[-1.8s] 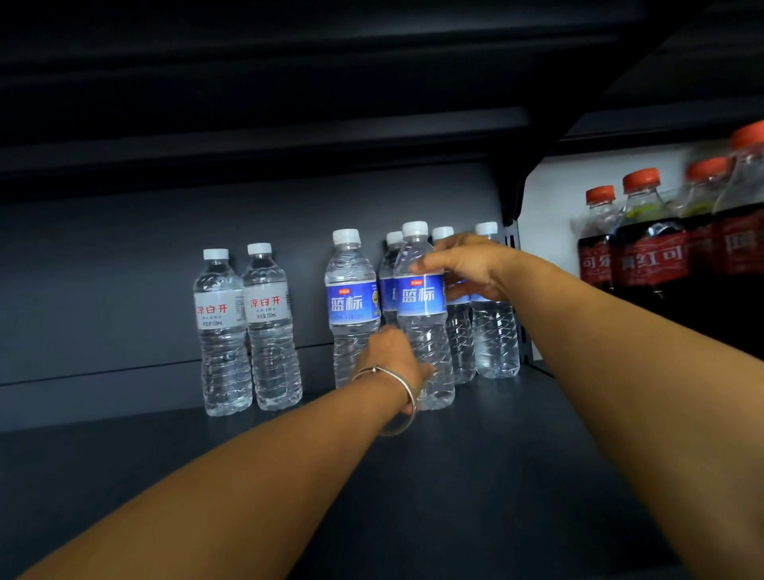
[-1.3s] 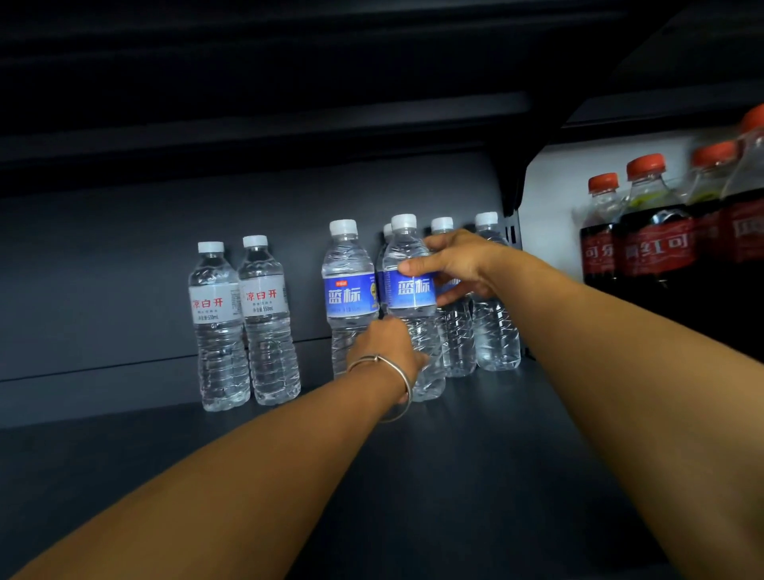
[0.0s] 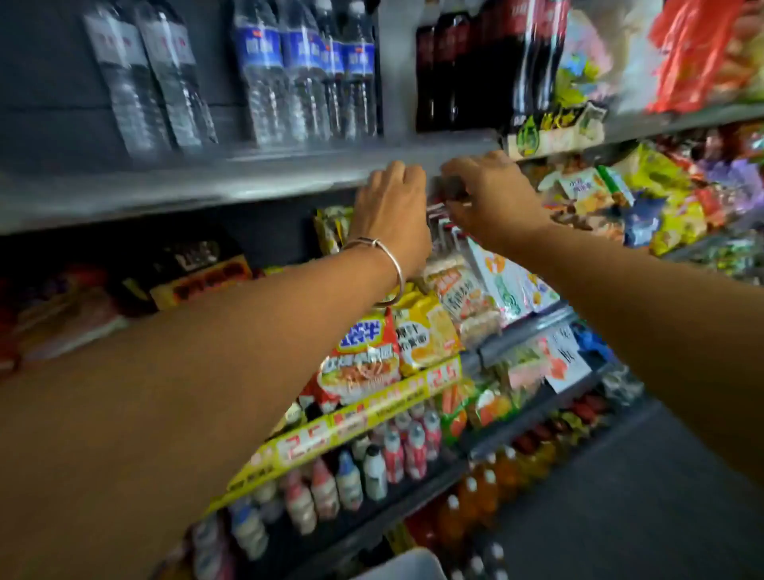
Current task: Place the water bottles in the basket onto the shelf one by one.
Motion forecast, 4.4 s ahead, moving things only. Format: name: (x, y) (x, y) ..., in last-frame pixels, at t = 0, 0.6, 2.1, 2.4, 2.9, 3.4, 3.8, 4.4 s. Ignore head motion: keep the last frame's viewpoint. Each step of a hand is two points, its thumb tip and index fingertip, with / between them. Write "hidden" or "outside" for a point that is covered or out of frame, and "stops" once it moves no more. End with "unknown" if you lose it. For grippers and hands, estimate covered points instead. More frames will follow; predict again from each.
blue-label water bottle: hidden outside (439, 483) (455, 256) (418, 42) (356, 72) stops
left hand: (416, 213)/(419, 184) outside/(414, 554) (400, 448)/(406, 441) (394, 266)/(399, 252) (367, 71)/(369, 56) (353, 105)/(347, 88) (359, 101)/(345, 93) (361, 107)/(338, 93)
right hand: (453, 200)/(447, 165) outside (420, 455)/(436, 441) (432, 202)/(451, 202) outside (339, 10)/(350, 19) (331, 8)/(338, 21) (342, 28)/(343, 31)

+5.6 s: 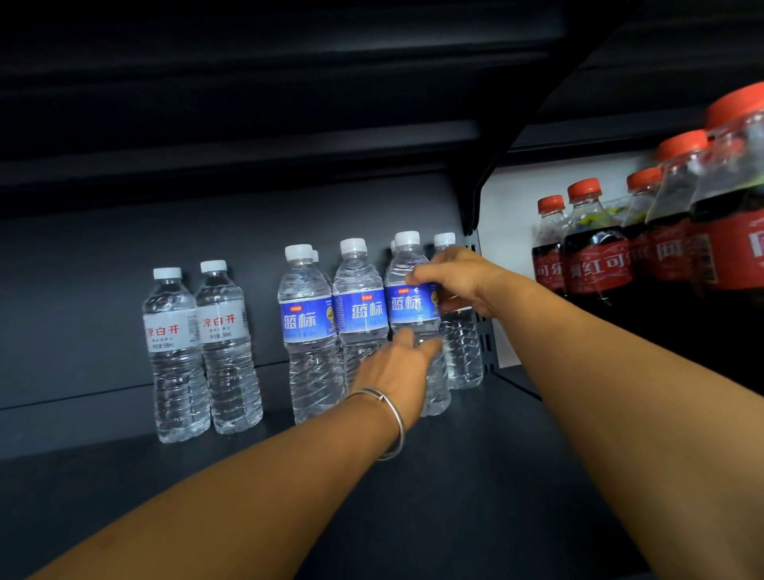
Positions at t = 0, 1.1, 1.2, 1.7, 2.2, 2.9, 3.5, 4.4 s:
left hand: (411, 374)/(439, 329) (423, 385)/(425, 380) (439, 387)/(427, 362) unknown
right hand: (403, 282)/(417, 280) (443, 320)/(445, 283) (466, 340)/(459, 288) unknown

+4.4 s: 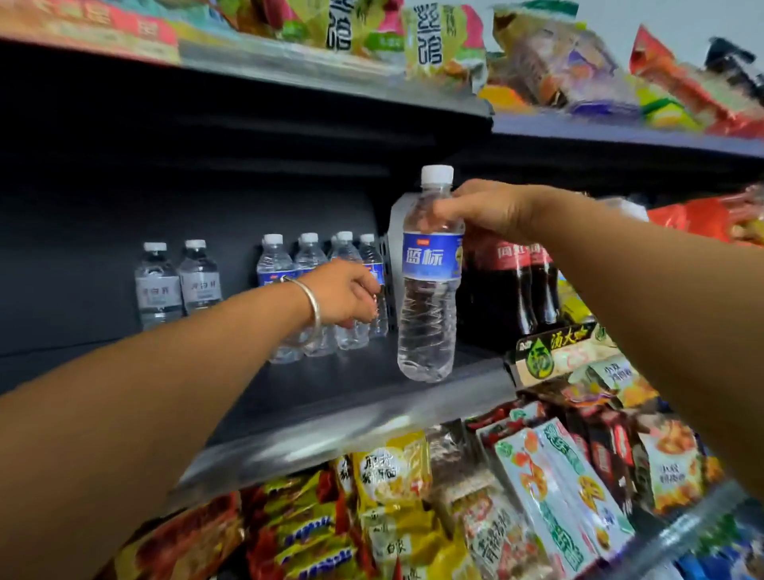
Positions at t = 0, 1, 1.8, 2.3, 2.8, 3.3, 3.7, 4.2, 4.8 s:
blue-label water bottle: (430, 275) (384, 286) (378, 286) stops
left hand: (373, 317)/(381, 296) (385, 316)/(369, 310) (372, 319)/(373, 312) (386, 323)/(380, 315) (422, 368)/(414, 334) outside outside outside outside
right hand: (424, 232)/(435, 245) (367, 268)/(376, 274) (375, 269)/(378, 261) (381, 272)/(394, 261) (437, 358)/(436, 303) outside outside outside outside

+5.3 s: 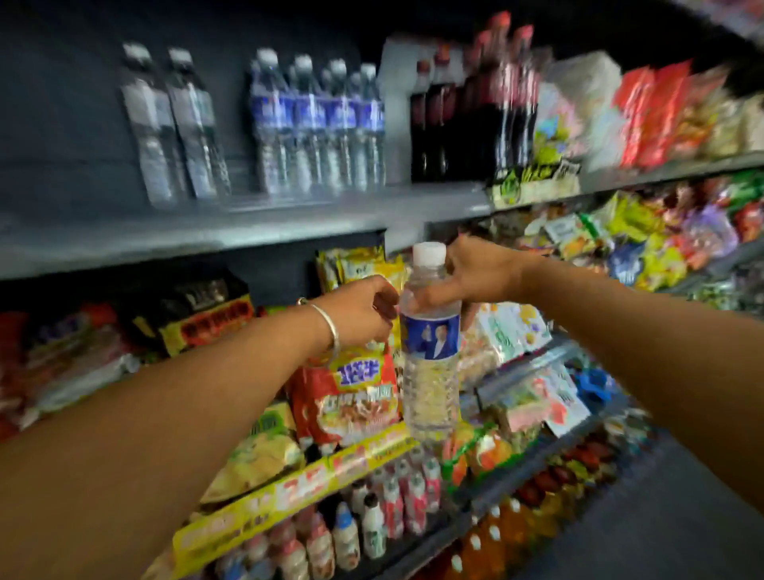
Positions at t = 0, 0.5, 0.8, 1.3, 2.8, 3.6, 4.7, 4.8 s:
blue-label water bottle: (430, 341) (383, 18) (339, 62) (306, 110) (291, 116) (290, 121) stops
left hand: (381, 333)/(394, 308) (332, 130)/(345, 108) (305, 140)/(310, 119) (309, 171)/(293, 160) (306, 160)/(295, 157) (300, 165)/(286, 159) (387, 343)/(386, 294) (396, 400)/(395, 353)
right hand: (399, 312)/(423, 304) outside/(372, 13) (303, 20)/(327, 44) (270, 71)/(303, 91) (266, 68)/(292, 77) (271, 67)/(294, 77) (405, 345)/(395, 293) (416, 405)/(407, 356)

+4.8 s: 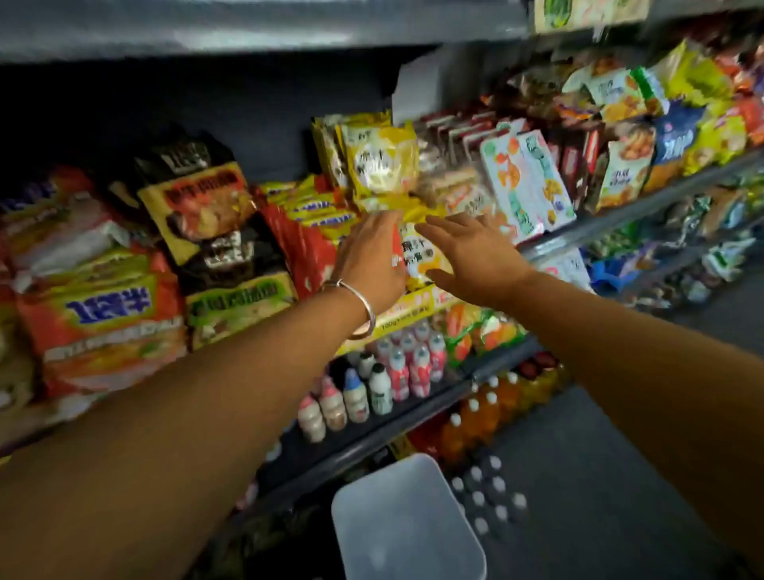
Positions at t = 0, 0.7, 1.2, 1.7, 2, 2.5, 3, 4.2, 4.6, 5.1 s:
blue-label water bottle: hidden (387, 562) (390, 547) (423, 398) (450, 193) outside outside outside outside outside
left hand: (402, 262)/(401, 212) (385, 538)/(390, 496) (380, 524)/(391, 484) (400, 364)/(412, 341) (403, 180)/(422, 155) outside outside outside outside outside
right hand: (424, 269)/(416, 217) (383, 575)/(377, 533) (377, 564)/(377, 534) (409, 387)/(418, 379) (414, 136)/(423, 148) outside outside outside outside outside

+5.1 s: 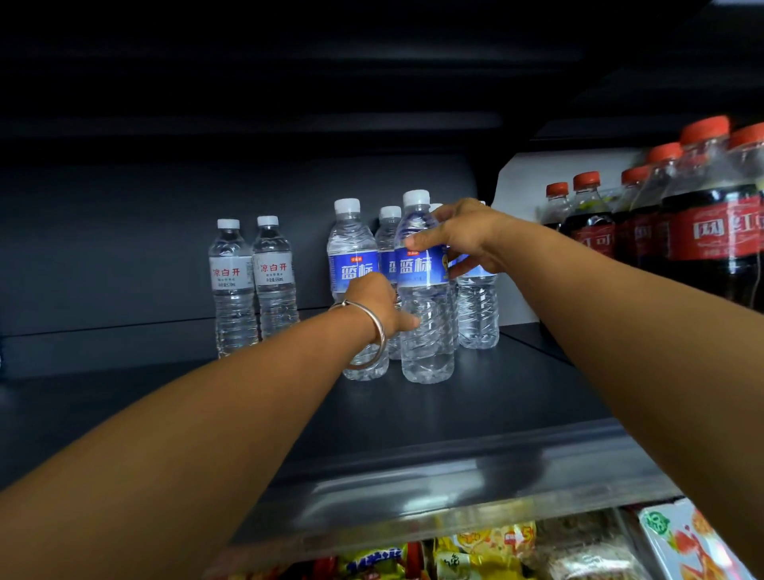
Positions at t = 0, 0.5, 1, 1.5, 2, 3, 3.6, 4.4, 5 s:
blue-label water bottle: (423, 287) (416, 286) (407, 285) stops
blue-label water bottle: hidden hidden hidden hidden hidden hidden outside hidden (520, 258)
left hand: (423, 321)/(397, 311) (405, 325)/(389, 322) (401, 334)/(391, 320) (417, 331)/(405, 323) outside outside outside (518, 574)/(564, 526) (451, 252)/(474, 217)
right hand: (401, 246)/(424, 224) (400, 255)/(420, 219) (393, 256)/(412, 222) (436, 289)/(436, 255) outside unknown

